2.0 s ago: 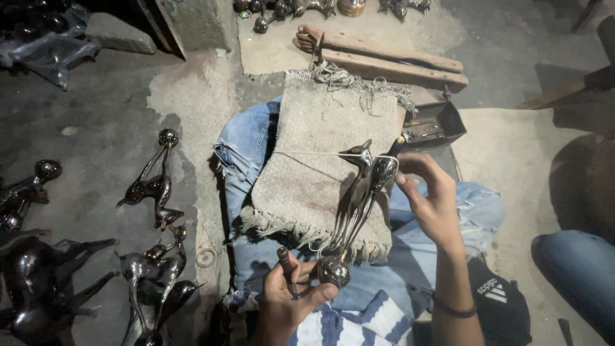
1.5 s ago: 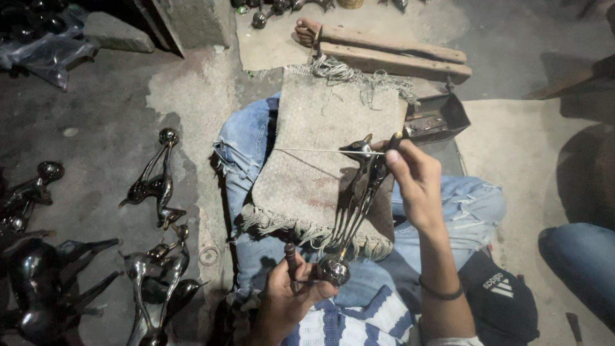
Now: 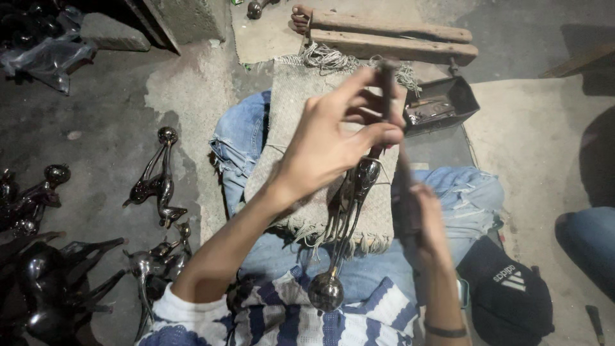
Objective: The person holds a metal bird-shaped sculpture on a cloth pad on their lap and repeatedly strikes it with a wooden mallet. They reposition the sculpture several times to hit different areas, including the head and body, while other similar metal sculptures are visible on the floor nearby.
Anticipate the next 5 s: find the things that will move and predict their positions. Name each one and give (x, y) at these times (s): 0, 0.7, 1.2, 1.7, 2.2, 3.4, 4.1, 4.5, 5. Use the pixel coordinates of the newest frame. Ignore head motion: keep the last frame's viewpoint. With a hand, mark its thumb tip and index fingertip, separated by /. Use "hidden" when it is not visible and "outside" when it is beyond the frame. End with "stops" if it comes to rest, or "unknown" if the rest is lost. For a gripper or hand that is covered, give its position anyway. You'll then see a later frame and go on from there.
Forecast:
metal chisel punch: (386, 96) (412, 97) (411, 102) (408, 106) (407, 114) (406, 112) (401, 107) (408, 104) (400, 122)
wooden mallet stick: (407, 197) (537, 79) (580, 60) (585, 45) (478, 61) (570, 75) (521, 74) (583, 54) (581, 75)
left hand: (398, 124)/(402, 86) (391, 116)/(414, 82) (385, 115)/(414, 89) (372, 120)/(408, 100) (377, 127)/(411, 103) (380, 130)/(409, 112) (376, 124)/(407, 91) (375, 117)/(412, 92) (372, 140)/(397, 126)
right hand: (416, 186)/(404, 184) (523, 123)/(568, 70) (549, 86)/(553, 41) (516, 69)/(512, 47) (501, 86)/(497, 58) (521, 95)/(529, 63) (523, 123)/(541, 60) (534, 88)/(541, 44) (536, 68)/(516, 47)

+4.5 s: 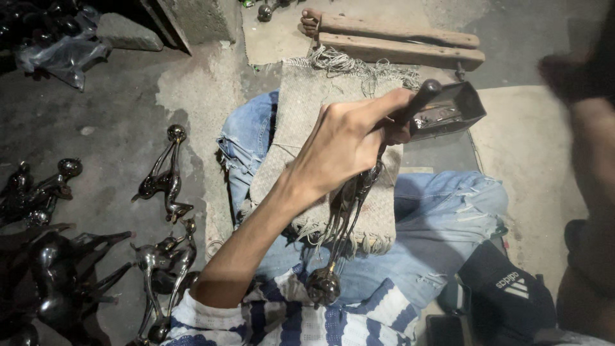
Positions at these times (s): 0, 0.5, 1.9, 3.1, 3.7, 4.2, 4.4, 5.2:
metal chisel punch: (413, 108) (405, 126) (289, 204) (326, 130) (382, 165) (406, 170) (407, 172) (404, 186)
wooden mallet stick: (588, 62) (586, 83) (406, 203) hidden hidden (514, 164) (488, 156) (512, 177)
left hand: (381, 120)/(417, 96) (376, 142)/(401, 129) (303, 214)/(295, 203) (342, 148)/(341, 134) (378, 172)/(393, 155) (380, 171)/(408, 164) (376, 169)/(411, 163) (376, 182)/(405, 177)
right hand: (538, 95)/(546, 52) (541, 76)/(522, 54) (409, 236)/(422, 201) (411, 194)/(435, 158) (409, 269)/(409, 255) (480, 162)/(500, 144) (481, 178)/(479, 133) (483, 176)/(514, 146)

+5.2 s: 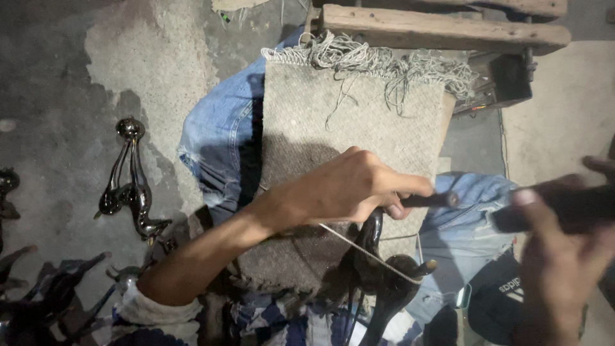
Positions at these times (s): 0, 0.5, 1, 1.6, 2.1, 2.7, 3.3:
metal chisel punch: (421, 201) (410, 184) (409, 179) (414, 188) stops
wooden mallet stick: (557, 210) (563, 199) (564, 169) (553, 146) (521, 173) (556, 156) (567, 158)
left hand: (388, 191)/(423, 190) (397, 189)/(412, 182) (382, 179)/(408, 178) (400, 204)/(411, 193) (391, 184)/(416, 185) (386, 184)/(414, 177) (390, 188)/(417, 182)
right hand: (519, 199)/(570, 172) (505, 203)/(550, 170) (532, 175)/(532, 150) (494, 167)/(506, 144) (483, 191)/(499, 144) (489, 168)/(502, 133) (514, 157)/(563, 114)

